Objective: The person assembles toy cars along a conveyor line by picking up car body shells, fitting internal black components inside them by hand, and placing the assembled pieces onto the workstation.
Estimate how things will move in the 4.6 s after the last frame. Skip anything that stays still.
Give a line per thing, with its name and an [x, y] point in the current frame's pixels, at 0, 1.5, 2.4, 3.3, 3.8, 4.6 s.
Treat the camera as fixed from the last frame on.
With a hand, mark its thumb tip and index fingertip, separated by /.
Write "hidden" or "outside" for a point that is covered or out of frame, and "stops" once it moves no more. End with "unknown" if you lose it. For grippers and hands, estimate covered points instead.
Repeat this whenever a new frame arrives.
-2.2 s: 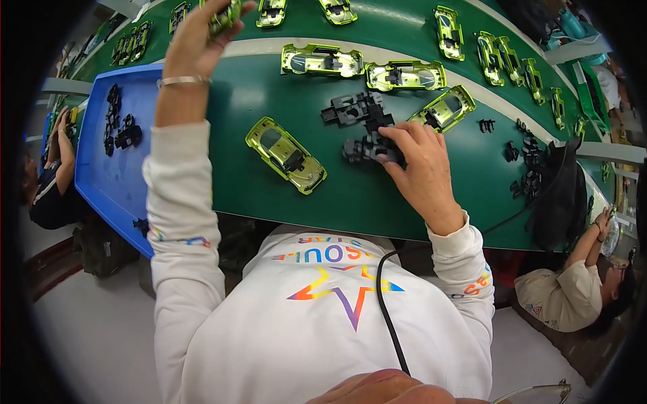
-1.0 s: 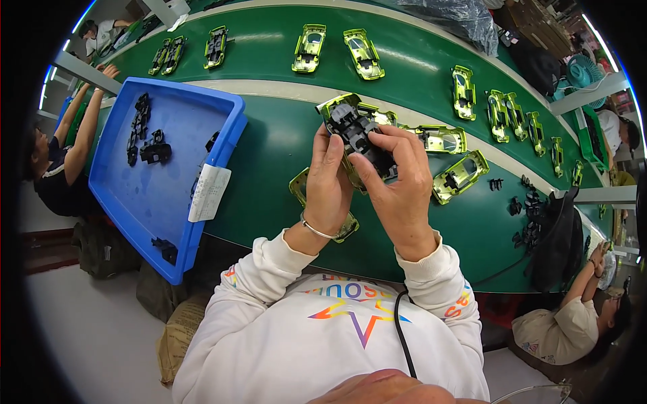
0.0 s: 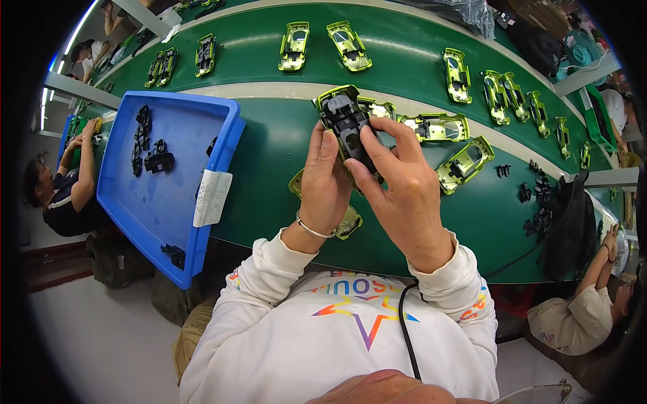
green toy car shell: [348, 129] [525, 161] [353, 153] [354, 149] [358, 151] [223, 48]
black plastic car interior: [350, 129] [363, 117] [354, 135] [356, 136] [358, 141] [226, 54]
small black seat piece: [502, 171] [502, 171] [358, 144] [355, 147] [358, 147] hidden
left hand: [324, 132]/[340, 119] [349, 107]/[360, 101] [349, 158]/[356, 114] [348, 156]/[345, 119] [352, 157]/[351, 120] [220, 51]/[219, 51]
right hand: [357, 164]/[366, 133] [514, 184]/[518, 171] [377, 155]/[371, 142] [374, 163]/[376, 148] [365, 159]/[374, 124] [408, 196]/[402, 177]

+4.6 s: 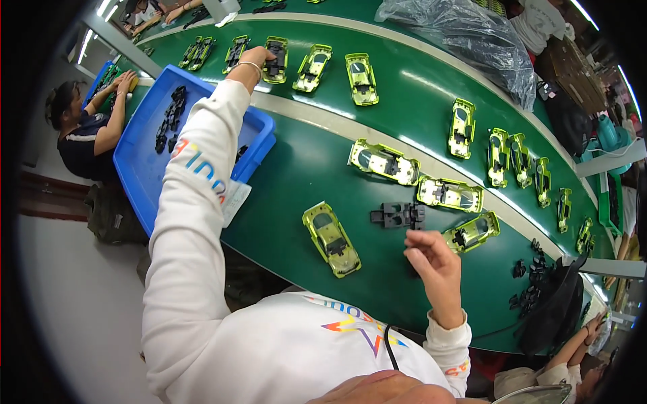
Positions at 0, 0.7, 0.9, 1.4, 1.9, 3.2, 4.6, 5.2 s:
green toy car shell: [275, 60] [282, 75] [284, 81] stops
green toy car shell: [312, 68] [307, 77] [305, 80] [344, 113] [401, 245] [381, 203] [376, 218] [401, 241]
black plastic car interior: [417, 222] [417, 222] [417, 222] [420, 246] [440, 232] [387, 204] [376, 202] [395, 220]
left hand: [270, 55]/[269, 54] [323, 63]/[307, 54] [316, 70]/[302, 65] [329, 77]/[341, 82] [407, 259]/[419, 210] [356, 199]/[381, 187] [370, 205]/[385, 187] [393, 226]/[398, 191]
right hand: [410, 253]/[409, 234] [345, 268]/[350, 226] [384, 263]/[394, 234] [414, 266]/[431, 249] [450, 245]/[457, 224] [379, 225]/[400, 211] [382, 244]/[390, 210] [407, 227]/[412, 206]

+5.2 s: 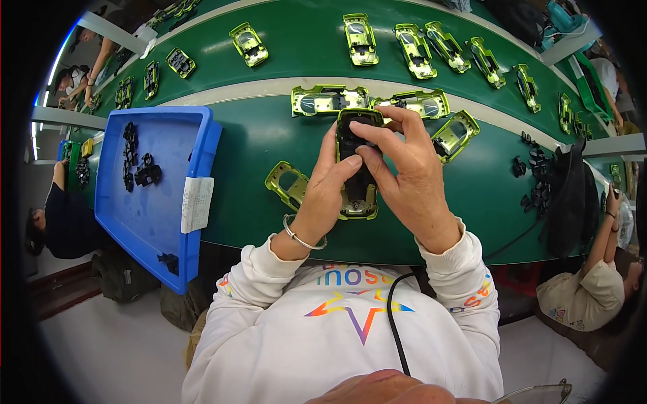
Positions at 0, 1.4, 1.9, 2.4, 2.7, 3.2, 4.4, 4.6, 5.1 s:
green toy car shell: [358, 164] [385, 168] [385, 175] [350, 137] [355, 133] [340, 150] [355, 152] [349, 152] [330, 145]
black plastic car interior: [358, 154] [385, 158] [384, 163] [351, 128] [357, 126] [341, 142] [357, 146] [348, 145] [326, 134]
small black seat piece: [519, 167] [519, 167] [519, 167] [516, 166] [514, 166] [494, 158] [486, 153] [488, 154] [348, 147]
left hand: [352, 157]/[348, 123] [380, 158]/[367, 117] [382, 166]/[365, 122] [340, 118]/[351, 107] [343, 115]/[352, 104] [329, 131]/[342, 119] [347, 135]/[352, 121] [327, 129]/[349, 119] [308, 138]/[325, 113]
right hand: [366, 151]/[362, 127] [384, 122]/[375, 111] [381, 133]/[370, 121] [507, 153]/[506, 141] [513, 171]/[517, 162] [493, 161]/[496, 154] [497, 164]/[500, 151] [488, 159]/[493, 145] [347, 159]/[358, 140]

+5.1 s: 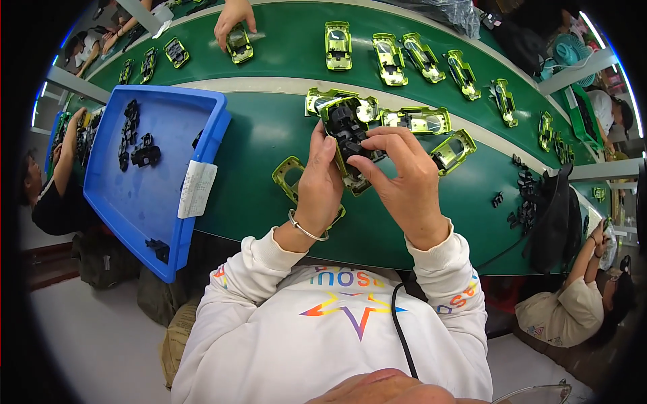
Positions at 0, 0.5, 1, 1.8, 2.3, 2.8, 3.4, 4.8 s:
green toy car shell: [349, 144] [350, 147] [356, 151] [289, 85] [245, 40] [238, 40] [226, 39] [226, 39]
green toy car shell: [297, 186] [297, 186] [297, 186] [297, 186] [297, 186] [297, 186] [307, 178] [321, 158]
black plastic car interior: [347, 134] [347, 133] [355, 142] [290, 81] [245, 37] [238, 38] [226, 39] [226, 39]
black plastic car interior: [361, 149] [361, 149] [361, 149] [361, 149] [361, 149] [362, 157] [385, 174] [331, 161]
left hand: [324, 136]/[341, 116] [332, 146]/[345, 119] [349, 165]/[348, 124] [283, 79]/[295, 72] [240, 39]/[235, 38] [296, 165]/[325, 122] [302, 198]/[302, 153] [283, 143]/[299, 119]
right hand: [359, 161]/[372, 144] [352, 157]/[360, 143] [371, 160]/[380, 129] [368, 154]/[366, 129] [398, 207]/[393, 191] [385, 165]/[367, 148] [390, 195]/[397, 166] [338, 195]/[344, 160]

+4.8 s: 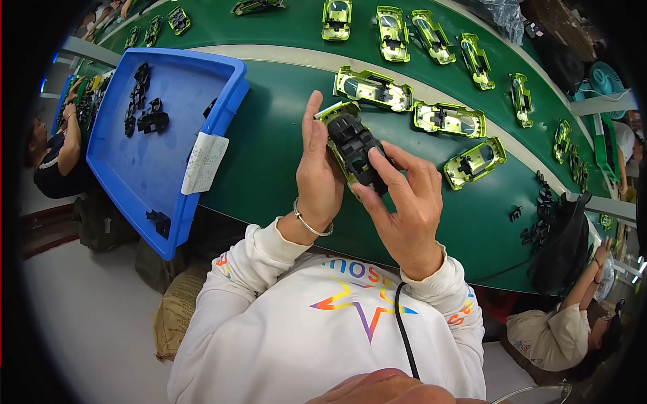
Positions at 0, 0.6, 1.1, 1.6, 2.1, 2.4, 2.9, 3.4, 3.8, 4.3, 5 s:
green toy car shell: [347, 143] [341, 138] [345, 137] [354, 155] [387, 163] [408, 155] [384, 142] [362, 142] [363, 142] [367, 146] [357, 132]
black plastic car interior: [356, 147] [349, 143] [350, 141] [354, 147] [382, 153] [404, 145] [382, 132] [361, 130] [361, 130] [366, 133] [358, 121]
small black seat piece: [515, 213] [515, 213] [515, 213] [515, 213] [515, 213] [515, 213] [503, 199] [375, 148] [368, 143] [368, 148] [356, 132]
left hand: [307, 123]/[326, 98] [297, 120]/[326, 92] [306, 121]/[331, 92] [350, 143]/[334, 100] [385, 158]/[373, 101] [407, 142]/[409, 110] [371, 122]/[386, 104] [361, 157]/[357, 98] [365, 158]/[355, 100] [363, 156]/[356, 95] [350, 130]/[347, 89]
right hand: [361, 188]/[375, 153] [351, 184]/[369, 147] [355, 183]/[368, 150] [369, 180]/[372, 157] [391, 164]/[397, 133] [496, 203]/[503, 189] [508, 198]/[511, 186] [386, 144]/[385, 128] [381, 152]/[386, 136] [382, 157]/[390, 135] [374, 143]/[376, 113]

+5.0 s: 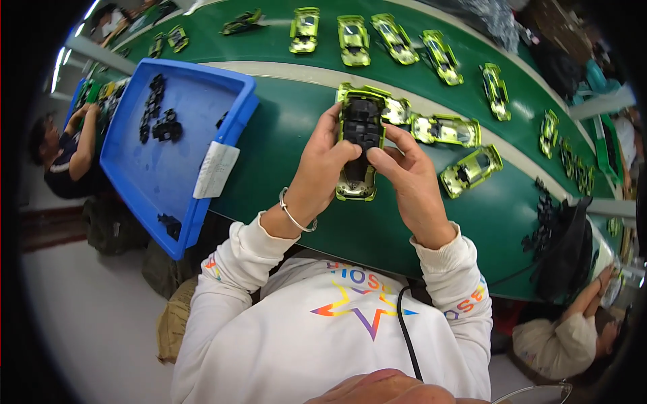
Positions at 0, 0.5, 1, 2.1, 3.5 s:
green toy car shell: [359, 143] [253, 35] [265, 27] [249, 20] [249, 20]
green toy car shell: [304, 30] [304, 30] [304, 30] [340, 102] [298, 176]
black plastic car interior: [360, 133] [252, 33] [266, 25] [307, 19] hidden
black plastic car interior: [221, 120] [221, 120] hidden hidden [232, 101]
left hand: [354, 142]/[353, 104] [251, 27]/[250, 27] [256, 28]/[252, 29] [338, 86]/[348, 88] [294, 171]/[300, 152]
right hand: [375, 153]/[379, 127] [456, 181]/[448, 162] [478, 182]/[469, 172] [495, 201]/[500, 190] [248, 97]/[248, 95]

